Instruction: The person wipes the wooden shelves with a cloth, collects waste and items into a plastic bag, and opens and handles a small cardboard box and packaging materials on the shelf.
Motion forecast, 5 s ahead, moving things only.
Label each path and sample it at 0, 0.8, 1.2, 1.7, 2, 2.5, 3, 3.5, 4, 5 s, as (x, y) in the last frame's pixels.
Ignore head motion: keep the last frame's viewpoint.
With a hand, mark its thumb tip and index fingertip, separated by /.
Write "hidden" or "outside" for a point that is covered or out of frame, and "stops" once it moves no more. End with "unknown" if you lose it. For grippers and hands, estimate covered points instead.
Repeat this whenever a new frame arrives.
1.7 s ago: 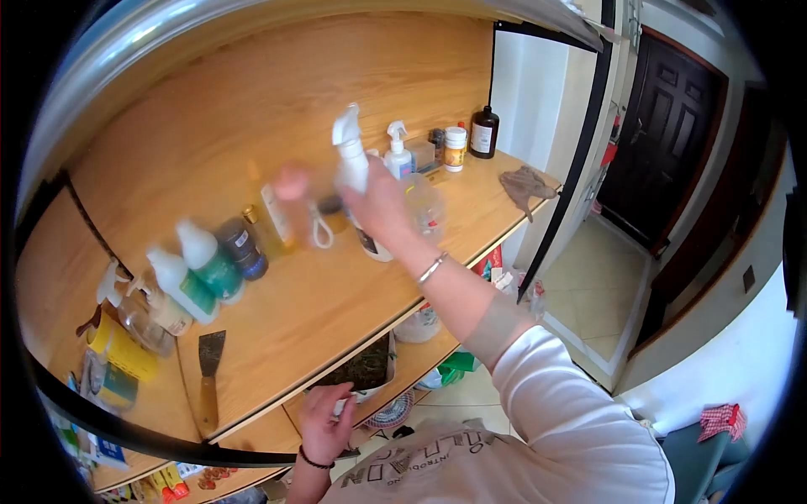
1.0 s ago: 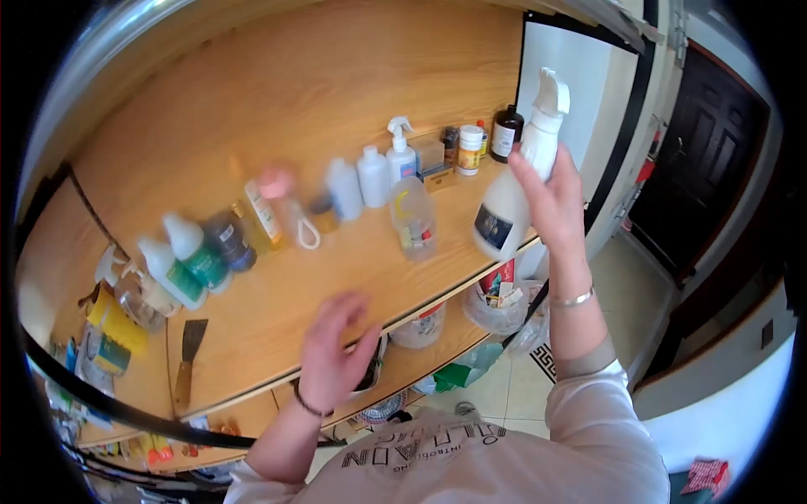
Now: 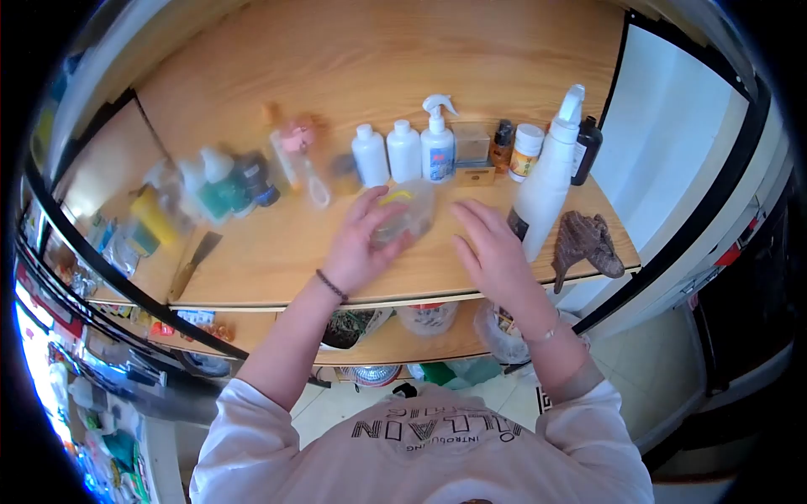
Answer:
clear plastic box with yellow handle: (402, 214) (394, 219) (392, 212) (414, 206) (413, 204) (407, 207) (403, 212) (399, 211) (391, 209) (390, 204)
left hand: (406, 239)/(405, 207) (395, 240)/(395, 208) (397, 231)/(392, 193) (410, 228)/(405, 188) (409, 232)/(406, 189) (398, 235)/(396, 193) (399, 238)/(393, 197) (399, 235)/(383, 193) (386, 226)/(379, 189) (389, 227)/(384, 191)
right hand: (464, 242)/(461, 207) (428, 215)/(420, 196) (424, 213)/(424, 197) (421, 184)/(427, 183) (426, 181)/(431, 180) (430, 182)/(437, 179) (433, 184)/(446, 182) (440, 202)/(446, 172) (418, 222)/(418, 185) (401, 223)/(400, 194)

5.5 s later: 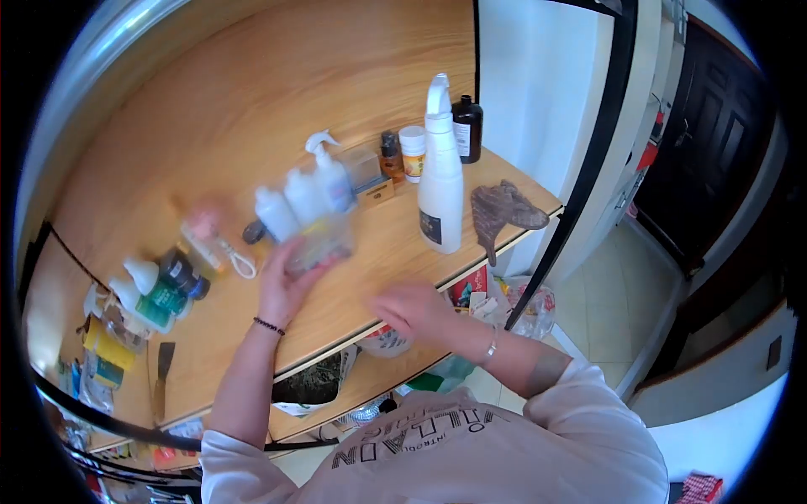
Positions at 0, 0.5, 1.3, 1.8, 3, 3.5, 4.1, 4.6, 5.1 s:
clear plastic box with yellow handle: (318, 246) (387, 159) (442, 167) (451, 159) stops
brown cloth: (503, 210) (503, 210) (503, 210) (500, 210) (495, 159) (489, 155) (539, 194) (530, 206) (504, 188)
left hand: (319, 271)/(301, 239) (396, 186)/(387, 147) (431, 185)/(426, 153) (392, 204)/(397, 189) (370, 317)/(369, 306) (370, 311)/(370, 304) (377, 320)/(376, 315) stops
right hand: (376, 313)/(370, 297) (466, 351)/(465, 344) (500, 335)/(508, 339) (490, 211)/(491, 195) (501, 159)/(496, 149) (498, 156)/(489, 151) (538, 209)/(539, 199) (528, 228)/(525, 218) (497, 202)/(489, 193)

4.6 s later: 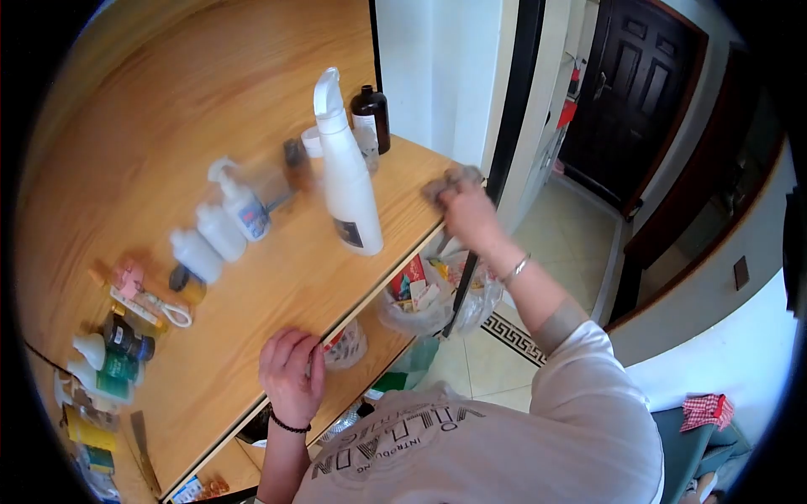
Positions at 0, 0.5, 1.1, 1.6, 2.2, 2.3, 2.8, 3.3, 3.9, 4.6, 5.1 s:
tall white spray bottle: (347, 176) (347, 176) (347, 176) (347, 176) (347, 176) (347, 176) (347, 176) (347, 176) (347, 176) (347, 176) (310, 170)
brown cloth: (450, 186) (420, 174) (432, 169) (357, 290) (249, 318) (220, 353) (196, 426) (340, 308) (347, 298) (414, 226) (402, 201)
left hand: (316, 349)/(314, 343) (316, 345)/(315, 341) (312, 345)/(309, 338) (298, 373)/(292, 360) (245, 470)/(236, 466) (243, 477)/(233, 473) (236, 500)/(230, 495) (256, 449)/(253, 443) (277, 427)/(278, 421) (357, 267)/(301, 215) (361, 210)/(324, 180)
right hand: (451, 210)/(447, 200) (414, 189)/(405, 182) (430, 175)/(428, 164) (350, 319)/(333, 299) (230, 384)/(219, 372) (213, 417)/(197, 405) (216, 478)/(194, 468) (349, 365)/(319, 353) (353, 339)/(329, 325) (412, 250)/(406, 219) (392, 209)/(386, 190)

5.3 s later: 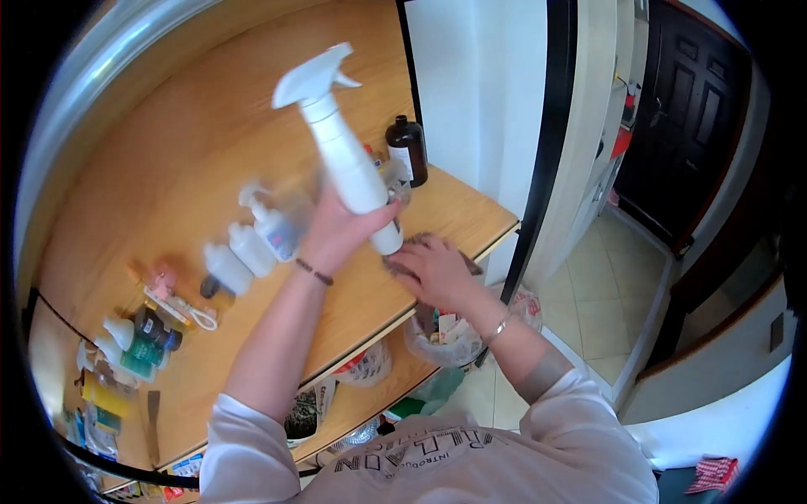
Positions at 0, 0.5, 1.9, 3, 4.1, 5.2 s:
tall white spray bottle: (348, 161) (437, 137) stops
brown cloth: (426, 256) (428, 258) (405, 263) (268, 322) (193, 394) (296, 375)
scraper with wooden handle: (153, 425) (153, 425) (153, 425) (153, 425) (140, 457) (170, 459)
left hand: (390, 210)/(370, 173) (456, 167)/(433, 140) (253, 408)/(237, 396) (205, 464)/(193, 456) (156, 477)/(138, 470) (191, 481)/(172, 472)
right hand: (403, 275)/(397, 257) (405, 282)/(402, 263) (363, 272)/(362, 249) (229, 325)/(229, 317) (178, 424)/(165, 413) (291, 411)/(268, 405)

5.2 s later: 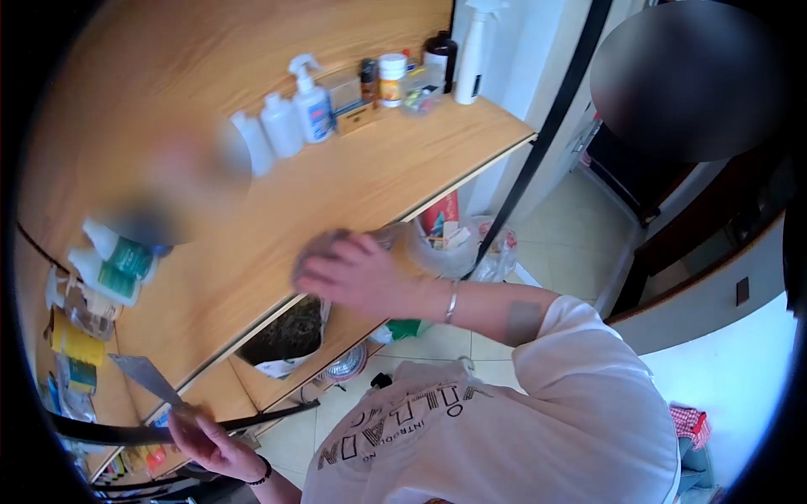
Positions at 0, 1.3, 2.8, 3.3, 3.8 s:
brown cloth: (330, 256) (520, 121) (526, 132) stops
scraper with wooden handle: (166, 393) (403, 247) (474, 136) stops
left hand: (196, 422)/(169, 414) (403, 285)/(392, 262) (457, 207)/(458, 168) (443, 222)/(455, 184) (384, 331)/(389, 303)
right hand: (334, 290)/(309, 282) (520, 141)/(523, 120) (557, 383)/(557, 387) (541, 405)/(539, 406) (520, 493)/(520, 497)

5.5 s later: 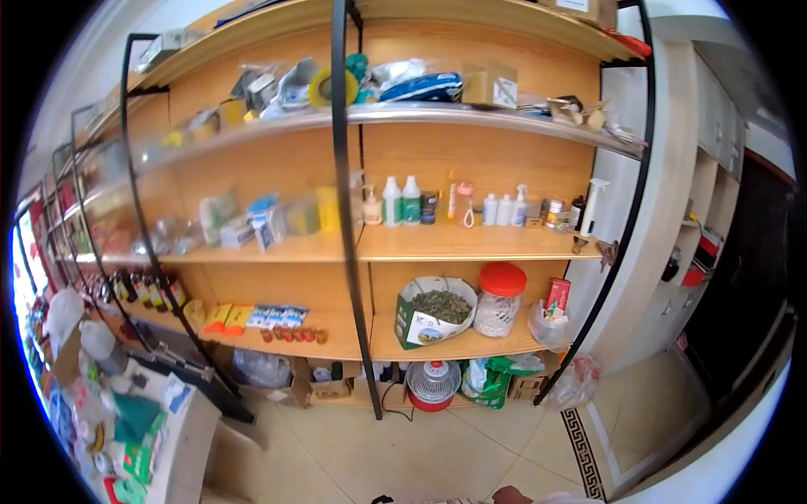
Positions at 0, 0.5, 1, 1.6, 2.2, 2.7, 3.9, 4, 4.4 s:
plastic stool with floral cushion: (237, 451) (237, 451) (237, 451) outside outside (291, 474) (470, 446) stops

